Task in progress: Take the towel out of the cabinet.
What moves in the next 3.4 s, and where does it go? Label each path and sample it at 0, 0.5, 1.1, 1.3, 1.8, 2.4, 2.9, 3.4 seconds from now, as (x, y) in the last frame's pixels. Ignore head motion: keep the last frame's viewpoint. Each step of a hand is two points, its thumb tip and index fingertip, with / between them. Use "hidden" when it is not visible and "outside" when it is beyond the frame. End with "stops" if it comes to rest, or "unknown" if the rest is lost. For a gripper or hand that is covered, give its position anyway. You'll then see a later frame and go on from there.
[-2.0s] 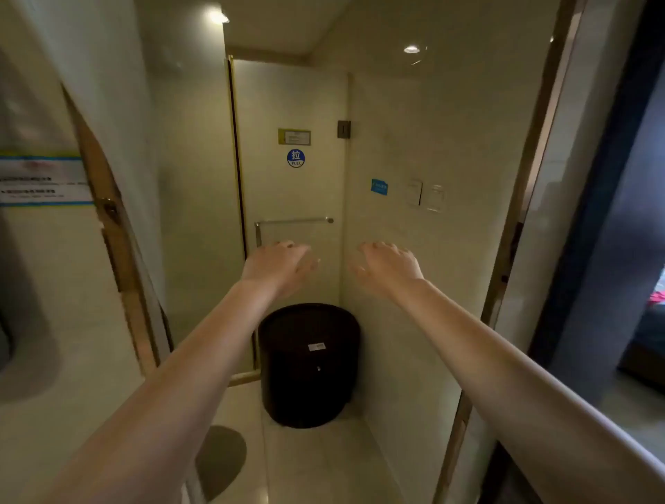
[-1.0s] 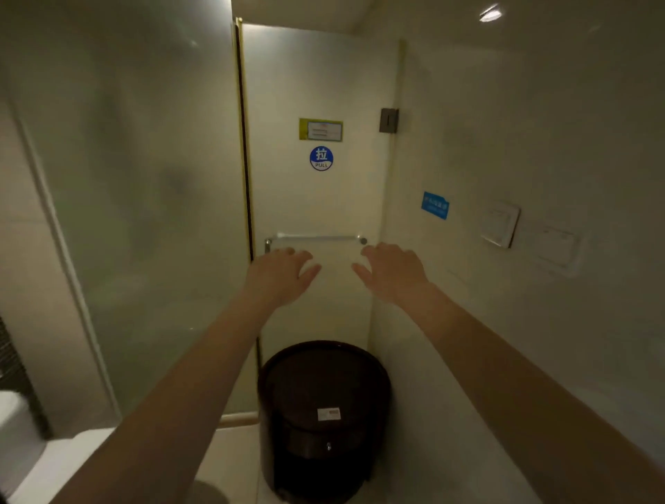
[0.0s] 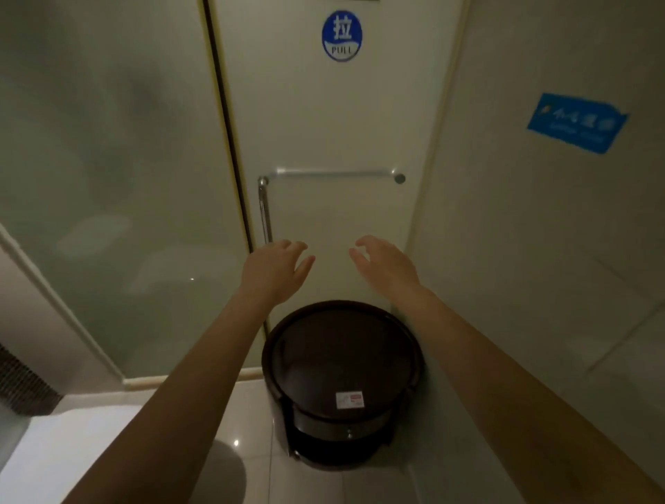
dark wooden cabinet drawer: (346, 429) (346, 429) (346, 429) (341, 427) (343, 424) (346, 446) (344, 455) (349, 449)
left hand: (312, 253)/(305, 241) (318, 384)/(314, 371) (325, 424)/(322, 410) (323, 424)/(321, 409) (323, 423)/(321, 409) (324, 428)/(320, 410) (324, 429)/(320, 411) (321, 434)/(319, 433)
right hand: (351, 247)/(358, 241) (350, 372)/(354, 364) (353, 433)/(354, 441) (348, 431)/(350, 437) (349, 436)/(351, 441) (353, 473)/(355, 484) (355, 493)/outside (358, 442)/(365, 441)

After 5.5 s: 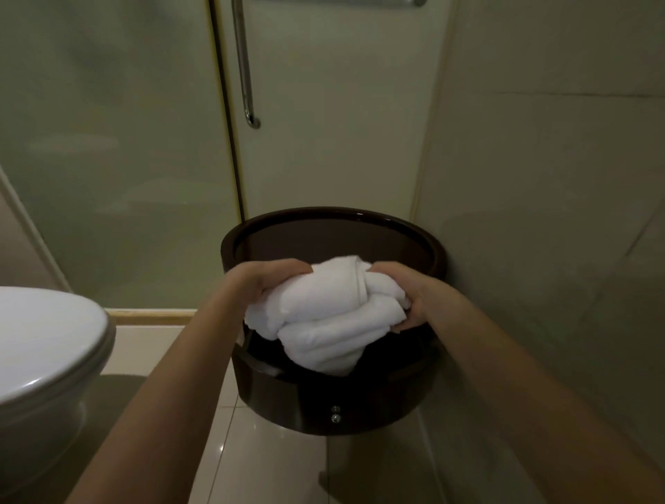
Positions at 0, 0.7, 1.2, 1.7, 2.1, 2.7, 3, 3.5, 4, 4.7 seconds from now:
dark wooden cabinet drawer: (336, 395) (336, 395) (336, 395) (336, 395) (336, 395) (335, 389) (335, 387) (334, 364) (331, 337) (333, 333)
white hand towel: (322, 296) (326, 186) (330, 245) stops
folded white towels: (343, 341) (344, 238) (345, 284) (346, 284) (346, 282) (354, 277) (354, 277) (354, 277) (354, 277) (347, 279)
left hand: (315, 272)/(308, 289) (317, 181)/(295, 161) (321, 238)/(301, 217) (319, 236)/(300, 225) (310, 240)/(298, 225) (296, 303)/(289, 292) (296, 296)/(291, 281) (297, 293)/(291, 288) (298, 295)/(293, 284) (274, 241)/(280, 244)
right hand: (364, 274)/(363, 293) (359, 192)/(357, 193) (355, 240)/(364, 246) (356, 243)/(375, 247) (348, 245)/(366, 226) (324, 392)/(341, 374) (334, 386)/(341, 373) (336, 350)/(345, 335) (336, 319)/(347, 317) (352, 227)/(360, 241)

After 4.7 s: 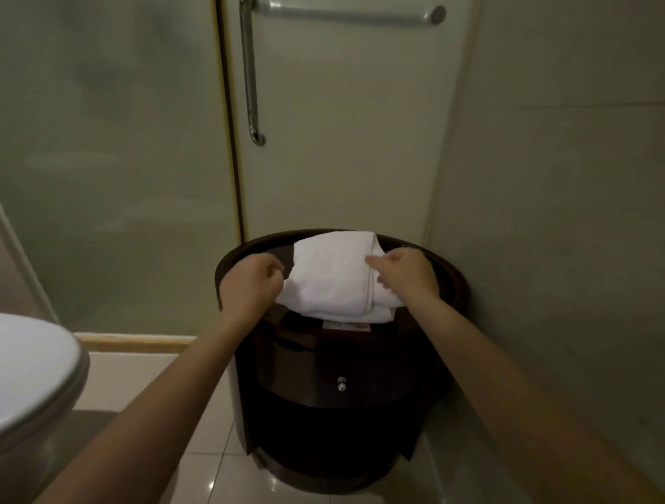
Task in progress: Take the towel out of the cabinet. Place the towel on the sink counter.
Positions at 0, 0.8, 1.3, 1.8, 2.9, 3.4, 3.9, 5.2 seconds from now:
white hand towel: (335, 273) (338, 274) (331, 266) (305, 230) outside outside outside hidden
folded white towels: (359, 315) (355, 316) (348, 311) (321, 279) outside outside outside hidden
left hand: (274, 270)/(281, 273) (338, 261)/(316, 269) (321, 263)/(319, 263) (293, 214)/(283, 216) outside unknown
right hand: (366, 255)/(375, 271) (353, 265)/(373, 277) (342, 262)/(361, 270) (312, 223)/(339, 233) outside unknown

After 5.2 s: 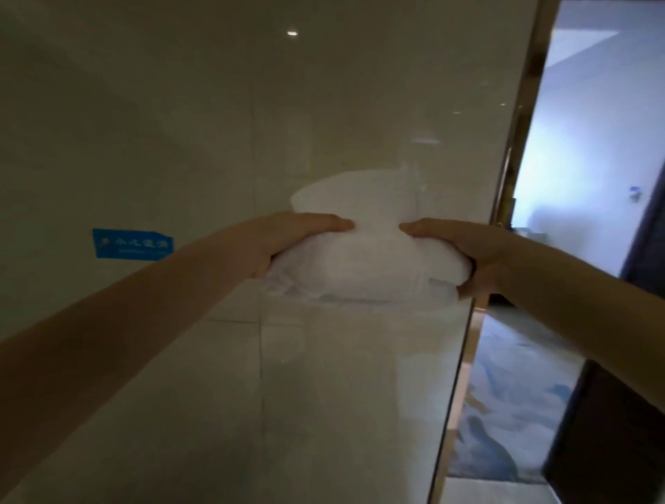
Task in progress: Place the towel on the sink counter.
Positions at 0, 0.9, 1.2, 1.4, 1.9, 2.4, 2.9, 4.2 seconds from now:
white hand towel: (364, 237) outside outside outside outside outside outside outside
folded white towels: (379, 297) outside outside outside outside outside outside outside
left hand: (351, 225)/(347, 245) outside outside outside outside outside outside outside
right hand: (398, 234)/(401, 243) outside outside outside outside outside unknown

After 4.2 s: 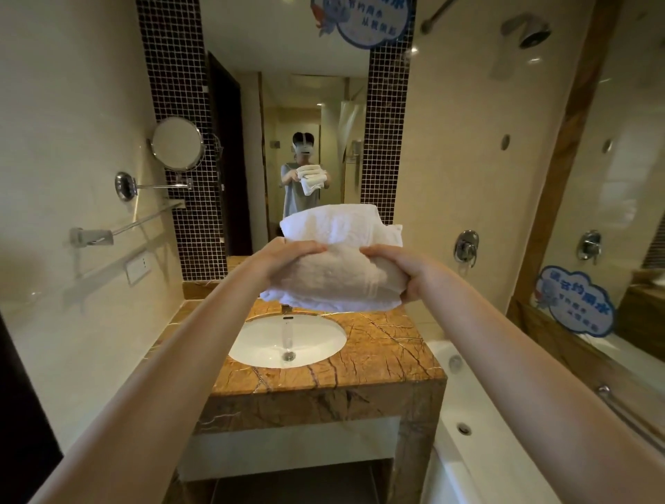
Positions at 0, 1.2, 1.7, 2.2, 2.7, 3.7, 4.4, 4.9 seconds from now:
white hand towel: (332, 255) (352, 226) (338, 215) (337, 210) (348, 211) (357, 228) (360, 276) (365, 300)
folded white towels: (343, 302) (357, 267) (348, 252) (349, 247) (357, 246) (370, 259) (375, 304) (379, 327)
left hand: (326, 244)/(312, 256) (350, 217)/(334, 228) (335, 207)/(326, 213) (334, 203)/(326, 210) (345, 204)/(338, 210) (354, 224)/(348, 225) (358, 276)/(345, 275) (362, 300)/(350, 297)
right hand: (356, 253)/(364, 266) (367, 225)/(372, 234) (352, 214)/(357, 221) (349, 209)/(356, 216) (359, 209)/(366, 217) (367, 226)/(372, 232) (369, 274)/(375, 275) (373, 297)/(378, 300)

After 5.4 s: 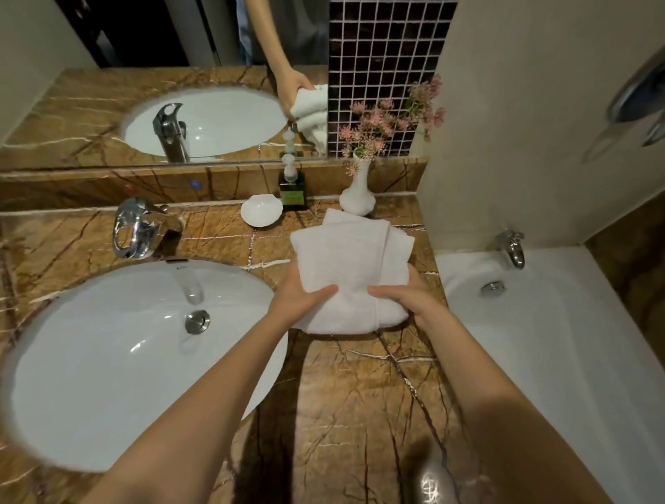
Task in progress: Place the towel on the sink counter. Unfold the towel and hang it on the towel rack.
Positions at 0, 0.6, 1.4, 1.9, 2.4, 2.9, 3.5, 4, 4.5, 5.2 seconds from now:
white hand towel: (346, 275) (346, 280) (307, 277) (231, 428) (205, 494) (212, 497) (233, 496) (267, 479) (284, 478) outside
folded white towels: (379, 275) (379, 265) (370, 256) stops
left hand: (339, 284)/(311, 252) (349, 258)/(344, 212) (306, 264)/(299, 236) (137, 381)/(148, 342) (136, 480)/(126, 467) (132, 480)/(134, 427) (185, 465)/(203, 428) (172, 468)/(171, 441) (164, 480)/(155, 458) (78, 484)/(72, 476)
right hand: (364, 289)/(389, 263) (370, 294)/(407, 261) (331, 325)/(332, 274) (244, 396)/(249, 338) (224, 443)/(244, 396) (218, 455)/(241, 389) (262, 446)/(261, 437) (326, 411)/(326, 406) (163, 476)/(186, 446) (174, 452)/(183, 455)

